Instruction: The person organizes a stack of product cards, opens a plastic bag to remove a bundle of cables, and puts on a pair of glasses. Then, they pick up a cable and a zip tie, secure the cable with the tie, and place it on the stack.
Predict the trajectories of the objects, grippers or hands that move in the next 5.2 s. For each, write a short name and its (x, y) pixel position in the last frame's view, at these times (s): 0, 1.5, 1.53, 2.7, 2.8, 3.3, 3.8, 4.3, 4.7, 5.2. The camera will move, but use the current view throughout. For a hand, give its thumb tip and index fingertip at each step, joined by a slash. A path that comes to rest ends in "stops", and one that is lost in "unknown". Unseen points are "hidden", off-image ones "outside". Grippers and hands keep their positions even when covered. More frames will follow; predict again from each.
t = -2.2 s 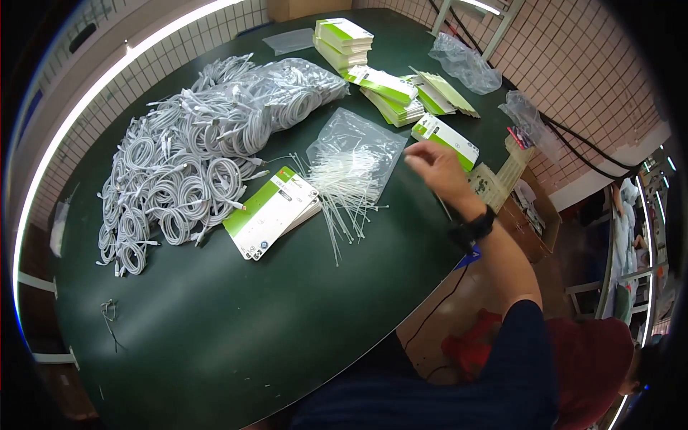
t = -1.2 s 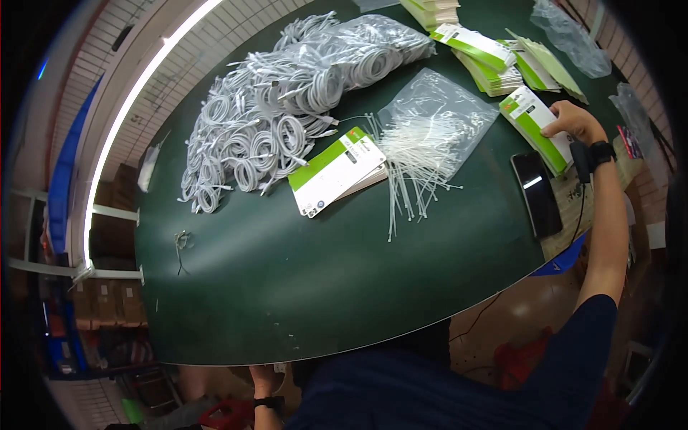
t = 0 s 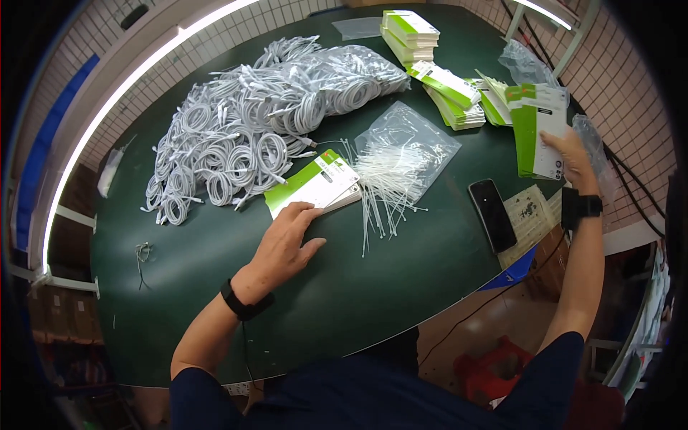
stack of green and white product cards: (537, 131) (353, 235) (346, 238) (294, 251) (295, 246) (305, 248) (308, 246) (307, 249) (357, 216) (410, 201)
stack of green and white product cards: (314, 186) (314, 186) (314, 186) (314, 186) (314, 186) (314, 186) (314, 186) (314, 186) (314, 186) (329, 173)
left hand: (317, 239)/(315, 211) (345, 261)/(348, 229) (339, 264)/(341, 231) (324, 265)/(306, 224) (323, 262)/(304, 221) (321, 265)/(319, 236) (294, 215)/(301, 209) (286, 212)/(301, 211) (304, 196)/(305, 186) (344, 195)/(331, 154)
right hand: (541, 136)/(536, 125) (352, 256)/(364, 221) (346, 259)/(358, 224) (316, 253)/(346, 198) (319, 245)/(347, 193) (354, 223)/(349, 173) (364, 220)/(364, 210) (365, 225)/(361, 216) (413, 206)/(407, 196) (461, 202)/(451, 194)

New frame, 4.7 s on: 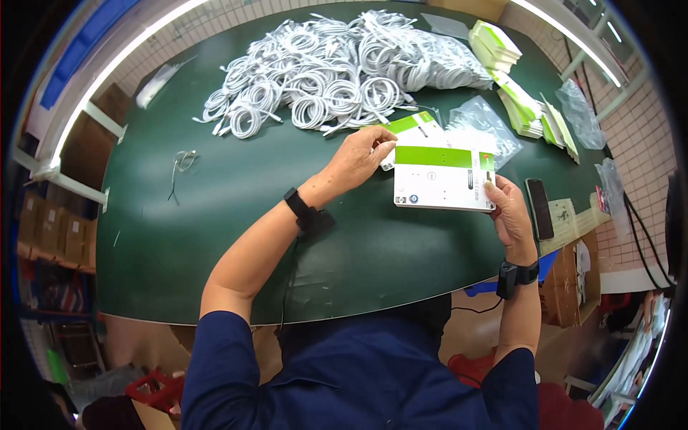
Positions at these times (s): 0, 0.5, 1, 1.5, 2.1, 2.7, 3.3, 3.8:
stack of green and white product cards: (444, 177) (483, 179) (474, 180) (457, 179) (387, 181) (374, 181) (366, 189) (360, 191)
stack of green and white product cards: (414, 131) (414, 136) (409, 151) (387, 185) (356, 219) (348, 224) (361, 223) (360, 223)
left hand: (394, 148)/(392, 140) (418, 160)/(416, 121) (412, 174)/(419, 127) (379, 213)/(391, 157) (339, 238)/(333, 167) (340, 248)/(312, 170) (336, 236)/(318, 156) (332, 234)/(328, 164)
right hand: (487, 183)/(477, 176) (521, 192)/(510, 185) (511, 194)/(501, 187) (500, 190)/(489, 182) (433, 177)/(424, 171) (417, 175)/(412, 167) (408, 183)/(404, 174) (401, 190)/(403, 182)

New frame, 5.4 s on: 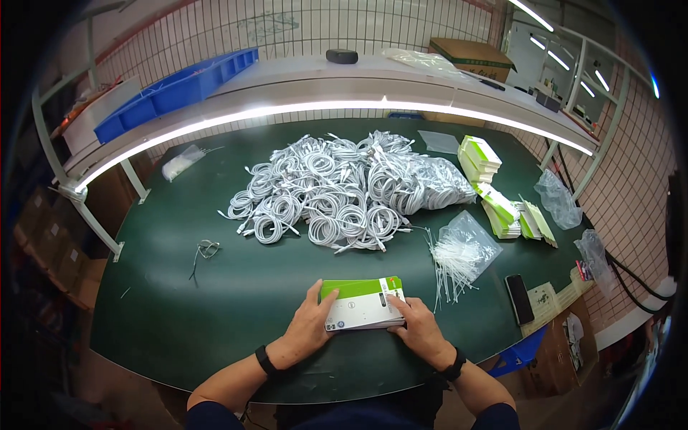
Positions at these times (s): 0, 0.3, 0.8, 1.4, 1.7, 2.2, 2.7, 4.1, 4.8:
stack of green and white product cards: (362, 302) (362, 297) (360, 280) (366, 259) stops
large clear plastic bag: (430, 181) (430, 181) (430, 181) (430, 181) (430, 181) (430, 181) (436, 180) (423, 179) (408, 169)
bundle of coiled white cables: (423, 184) (423, 184) (423, 184) (423, 184) (423, 184) (423, 184) (423, 184) (414, 183) (395, 175)
left hand: (336, 326)/(335, 289) (329, 324)/(332, 289) (332, 303)/(333, 271) (342, 278)/(340, 250) (346, 277)/(343, 248) (344, 281)/(339, 245) (311, 261)/(305, 249) (311, 268)/(311, 265) (316, 265)/(317, 263)
right hand: (392, 327)/(391, 295) (389, 323)/(390, 288) (391, 303)/(391, 270) (396, 283)/(397, 253) (397, 281)/(399, 250) (396, 279)/(401, 247) (466, 209)/(470, 193) (467, 186)/(465, 173) (443, 144)/(441, 139)

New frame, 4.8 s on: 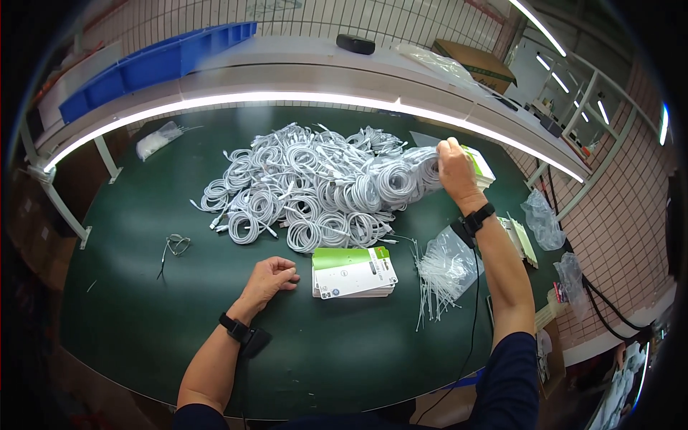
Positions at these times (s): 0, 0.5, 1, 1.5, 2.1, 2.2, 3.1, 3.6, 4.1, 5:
large clear plastic bag: (400, 177) (418, 164) (405, 154) (411, 163) (378, 167) (376, 164) (307, 163) (320, 176) (335, 158) (381, 150)
bundle of coiled white cables: (387, 184) (386, 186) (392, 167) (401, 172) (375, 178) (373, 175) (311, 178) (323, 189) (337, 179) (359, 195)
left hand: (293, 270)/(294, 268) (308, 237)/(304, 218) (350, 170)/(341, 149) (352, 155)/(348, 151) (340, 153)/(341, 145) (337, 152)/(339, 145) (260, 182)/(259, 165) (264, 184)/(268, 177) (267, 147)/(262, 152) (308, 81)/(310, 84)
right hand: (441, 157)/(439, 152) (359, 167)/(359, 164) (337, 154)/(337, 150) (355, 156)/(354, 147) (430, 155)/(430, 156) (429, 150)/(427, 153) (356, 151)/(353, 154) (364, 143)/(364, 149) (392, 107)/(390, 115) (346, 249)/(346, 229)

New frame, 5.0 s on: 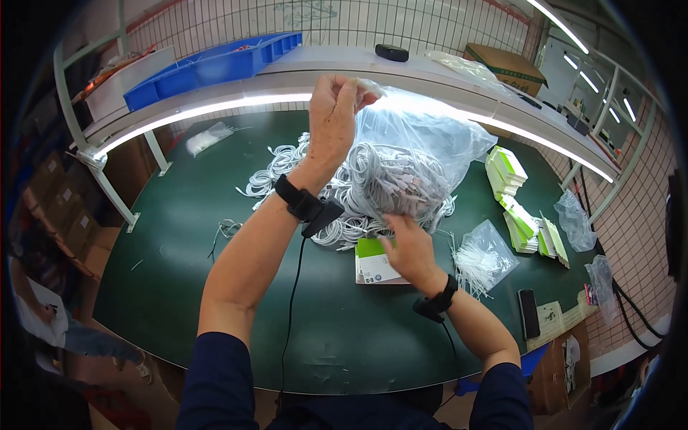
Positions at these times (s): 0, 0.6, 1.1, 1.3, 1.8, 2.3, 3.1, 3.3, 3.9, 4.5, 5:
large clear plastic bag: (417, 145) (428, 104) (422, 131) (395, 137) (434, 103) (398, 128) (385, 189) (393, 255) (491, 273) (591, 238) (576, 231)
bundle of coiled white cables: (398, 185) (393, 159) (393, 169) (391, 171) (397, 163) (382, 175) hidden hidden hidden hidden hidden
left hand: (351, 83)/(352, 86) (393, 43)/(394, 48) (389, 102)/(385, 103) (375, 137)/(370, 138) (419, 68)/(409, 66) (373, 95)/(367, 95) (439, 319)/(431, 313) (423, 366)/(421, 356) (412, 348)/(427, 338) (367, 312)/(382, 303) (309, 266)/(317, 258)
right hand: (386, 237)/(385, 217) (381, 193)/(409, 170) (356, 164)/(391, 144) (357, 163)/(388, 142) (358, 140)/(385, 125) (358, 167)/(371, 148) (463, 206)/(418, 204) (464, 248)/(409, 247) (452, 281)/(444, 290) (575, 230)/(562, 239) (526, 239)/(521, 238)

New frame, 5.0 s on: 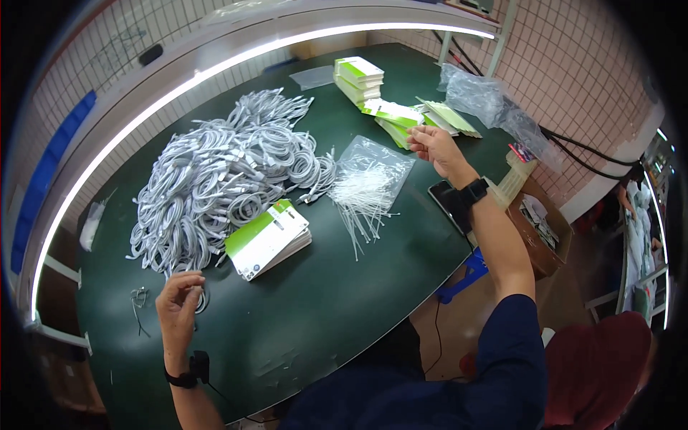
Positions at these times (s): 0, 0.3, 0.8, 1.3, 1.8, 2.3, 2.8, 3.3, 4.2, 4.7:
thin-framed eyeglasses: (140, 300) (140, 300) (140, 300) (142, 294) (141, 299) (170, 321) (183, 289) (187, 279) (203, 338) (217, 327)
left hand: (196, 292)/(197, 281) (145, 295)/(142, 289) (164, 290)/(157, 292) (146, 298)/(136, 294) (142, 297)/(141, 302) (158, 294)/(159, 305) (154, 262)/(165, 280) (170, 291)/(173, 270) (163, 309)/(185, 323) (177, 301)/(198, 312)
right hand: (411, 133)/(405, 135) (336, 213)/(328, 212) (244, 303)/(236, 300) (215, 328)/(208, 327) (221, 312)/(214, 310) (207, 313)/(181, 282) (211, 292)/(176, 256) (210, 276)/(197, 254) (219, 292)/(212, 304) (249, 302)/(230, 292)

